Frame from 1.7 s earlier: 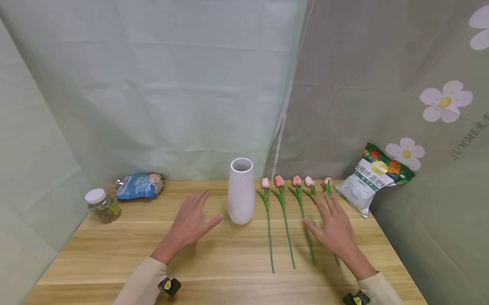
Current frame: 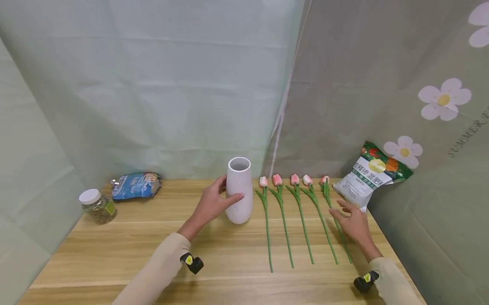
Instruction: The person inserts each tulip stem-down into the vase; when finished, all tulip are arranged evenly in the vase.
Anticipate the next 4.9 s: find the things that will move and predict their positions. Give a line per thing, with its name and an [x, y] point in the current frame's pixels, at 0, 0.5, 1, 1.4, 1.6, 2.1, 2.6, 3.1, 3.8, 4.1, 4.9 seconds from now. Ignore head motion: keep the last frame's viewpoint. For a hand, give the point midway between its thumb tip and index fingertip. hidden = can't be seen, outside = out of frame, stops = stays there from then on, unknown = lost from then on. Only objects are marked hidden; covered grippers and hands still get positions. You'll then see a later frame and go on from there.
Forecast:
pink tulip with green stem: [332, 211] [332, 211] [332, 211] [332, 209] [332, 209] [335, 210] [341, 202] [347, 191] [351, 176] [353, 170] [349, 156]
right hand: [327, 205] [326, 208] [323, 209] [324, 209] [324, 209] [328, 209] [332, 199] [337, 189] [337, 174] [338, 168] [332, 157]

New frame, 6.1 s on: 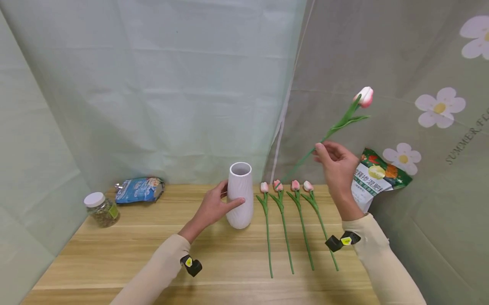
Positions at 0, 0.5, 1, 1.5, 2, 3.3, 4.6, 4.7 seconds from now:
pink tulip with green stem: [321, 142] [317, 134] [313, 126] [296, 131] [282, 141] [257, 160] [243, 169] [243, 169]
right hand: [311, 144] [308, 134] [304, 127] [286, 132] [272, 143] [246, 166] [242, 168] [242, 169]

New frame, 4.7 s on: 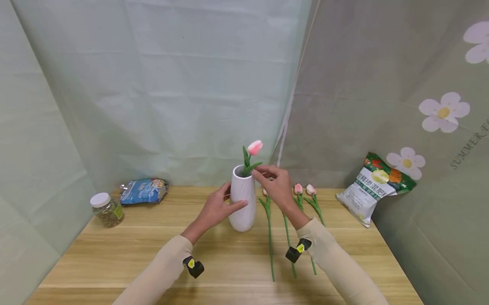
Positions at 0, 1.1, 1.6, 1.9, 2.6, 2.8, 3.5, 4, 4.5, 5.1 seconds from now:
right hand: [245, 171] [277, 185] [292, 197] [303, 205] [315, 216] [317, 218] stops

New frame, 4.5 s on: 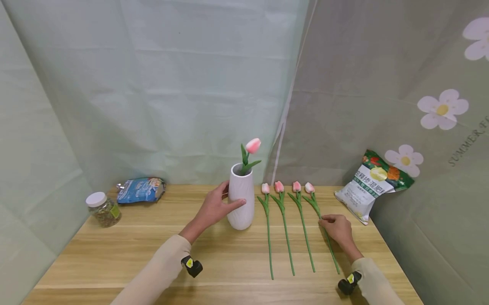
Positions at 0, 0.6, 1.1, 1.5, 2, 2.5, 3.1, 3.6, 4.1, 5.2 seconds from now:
pale pink-white tulip with green stem: [321, 219] [323, 217] [327, 210] [330, 203] [330, 189] [329, 178] [327, 167] [325, 161] [320, 154] [320, 138]
right hand: [313, 220] [316, 219] [320, 210] [320, 201] [320, 188] [318, 177] [316, 167] [314, 161] [309, 153] [306, 141]

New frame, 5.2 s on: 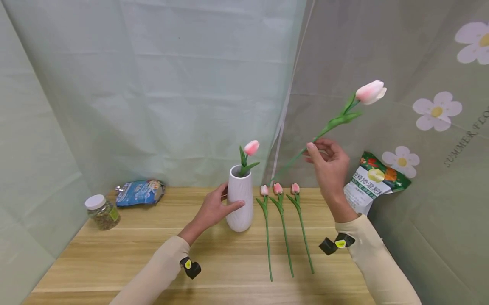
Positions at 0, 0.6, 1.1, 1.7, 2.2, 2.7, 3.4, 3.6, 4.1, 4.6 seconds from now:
pale pink-white tulip with green stem: [316, 139] [314, 134] [305, 137] [290, 149] [278, 157] [272, 158] [260, 161] [257, 164] [254, 167] [250, 166]
right hand: [304, 143] [300, 138] [290, 140] [275, 153] [265, 161] [259, 165] [247, 168] [245, 169] [244, 173] [243, 169]

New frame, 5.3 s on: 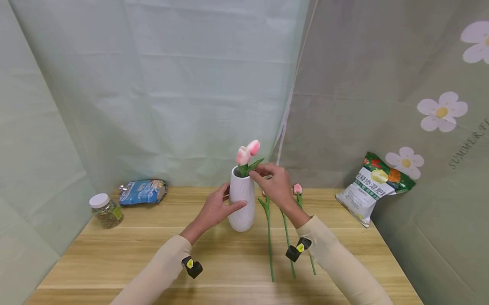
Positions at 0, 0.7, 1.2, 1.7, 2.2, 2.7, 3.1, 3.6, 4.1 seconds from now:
right hand: [242, 172] [257, 177] [275, 186] [290, 197] [297, 209] [296, 217] stops

